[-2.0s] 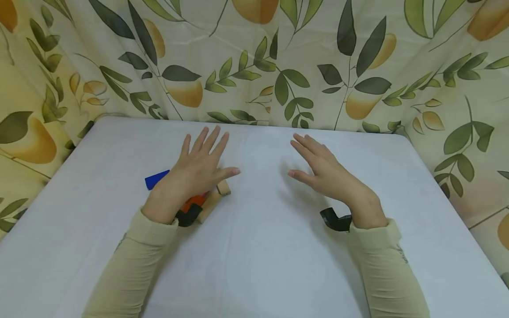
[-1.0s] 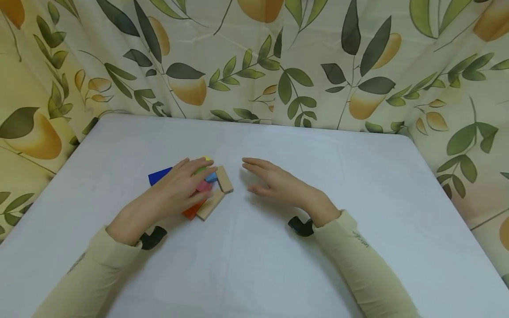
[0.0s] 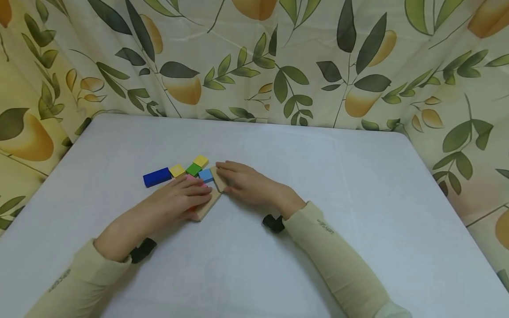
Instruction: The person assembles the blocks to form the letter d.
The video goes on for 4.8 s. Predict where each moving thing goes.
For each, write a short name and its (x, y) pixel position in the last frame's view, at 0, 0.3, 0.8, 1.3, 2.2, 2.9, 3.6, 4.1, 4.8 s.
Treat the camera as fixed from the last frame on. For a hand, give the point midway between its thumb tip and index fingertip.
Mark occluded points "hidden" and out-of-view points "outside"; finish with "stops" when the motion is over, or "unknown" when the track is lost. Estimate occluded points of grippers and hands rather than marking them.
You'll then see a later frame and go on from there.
plain wooden block: (219, 179) (218, 179) (227, 177) (232, 175) (236, 175) (243, 174) (254, 172) (263, 170) (275, 169)
plain wooden block: (208, 205) (209, 205) (215, 205) (225, 205) (229, 203) (238, 202) (252, 200) (261, 197) (274, 195)
left hand: (214, 206) (216, 206) (222, 206) (233, 208) (239, 202) (246, 201) (260, 201) (256, 198) (231, 188)
right hand: (230, 179) (228, 178) (236, 177) (242, 175) (249, 175) (253, 177) (260, 181) (269, 180) (282, 180)

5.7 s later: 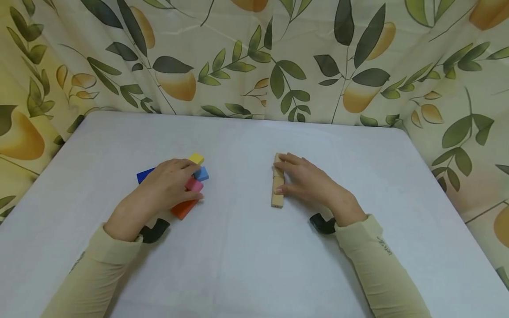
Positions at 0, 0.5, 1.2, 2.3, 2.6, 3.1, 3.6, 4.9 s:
plain wooden block: (278, 164) (278, 164) (280, 162) (282, 159) (282, 158) (283, 157) stops
plain wooden block: (278, 191) (278, 191) (281, 188) (283, 184) (283, 184) (283, 182) (283, 181) (283, 177)
bright pink block: (195, 185) (194, 183) (195, 187) (213, 196) (217, 196) (226, 198) (241, 200) (276, 206)
left hand: (210, 183) (210, 184) (206, 188) (222, 194) (223, 196) (231, 198) (246, 198) (281, 205)
right hand: (284, 178) (282, 180) (285, 176) (289, 172) (292, 171) unknown

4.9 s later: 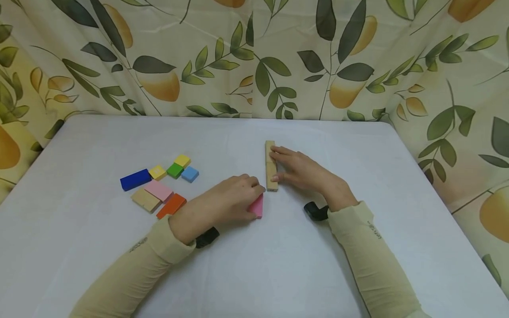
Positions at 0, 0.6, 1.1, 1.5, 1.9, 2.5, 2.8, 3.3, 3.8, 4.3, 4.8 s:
plain wooden block: (270, 152) (270, 151) (270, 150) (270, 149) (271, 149) (270, 147) (269, 147) (269, 145) (269, 143) (269, 141) (270, 139)
plain wooden block: (271, 176) (271, 175) (271, 173) (271, 172) (271, 171) (270, 170) (271, 169) (271, 167) (271, 165) stops
bright pink block: (257, 206) (265, 204) (272, 200) (273, 200) (273, 198) (272, 196) (272, 194) (273, 192) (273, 189) (275, 187) (275, 184)
left hand: (269, 205) (269, 203) (275, 200) (276, 201) (279, 201) (277, 197) (274, 195) (261, 189) (241, 188) (204, 201) (192, 213)

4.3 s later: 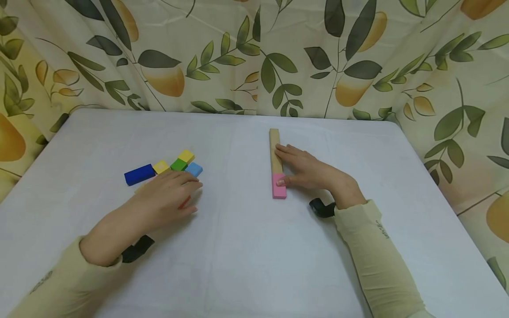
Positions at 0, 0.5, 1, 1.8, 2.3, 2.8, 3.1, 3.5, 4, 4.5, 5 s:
orange block: (184, 203) (178, 207) (180, 207) (206, 208) (234, 211) (252, 211) (252, 211) (257, 210) (273, 211) (279, 208) (283, 207)
left hand: (208, 198) (196, 209) (192, 207) (218, 207) (246, 210) (264, 211) (264, 210) (265, 209) (279, 211) (285, 210) (286, 211)

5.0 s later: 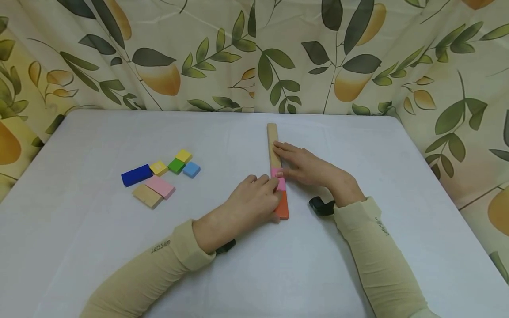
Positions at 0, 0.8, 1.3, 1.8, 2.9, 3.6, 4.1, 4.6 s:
left hand: (285, 209) (273, 194) (238, 165) (215, 153) (205, 149) (218, 156) (238, 156) (255, 157)

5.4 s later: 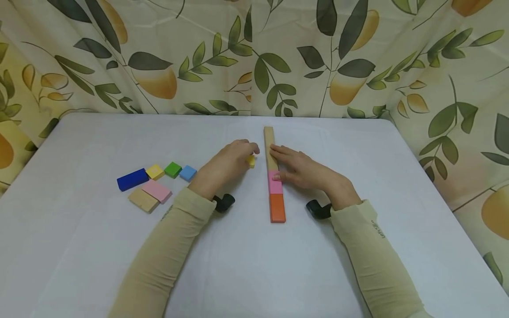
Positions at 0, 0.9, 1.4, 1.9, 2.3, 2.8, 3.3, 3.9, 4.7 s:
yellow square block: (251, 162) (260, 156) stops
left hand: (262, 160) (268, 155) (271, 153) (269, 153) (268, 153) (255, 149) (235, 156) (215, 158) (206, 170)

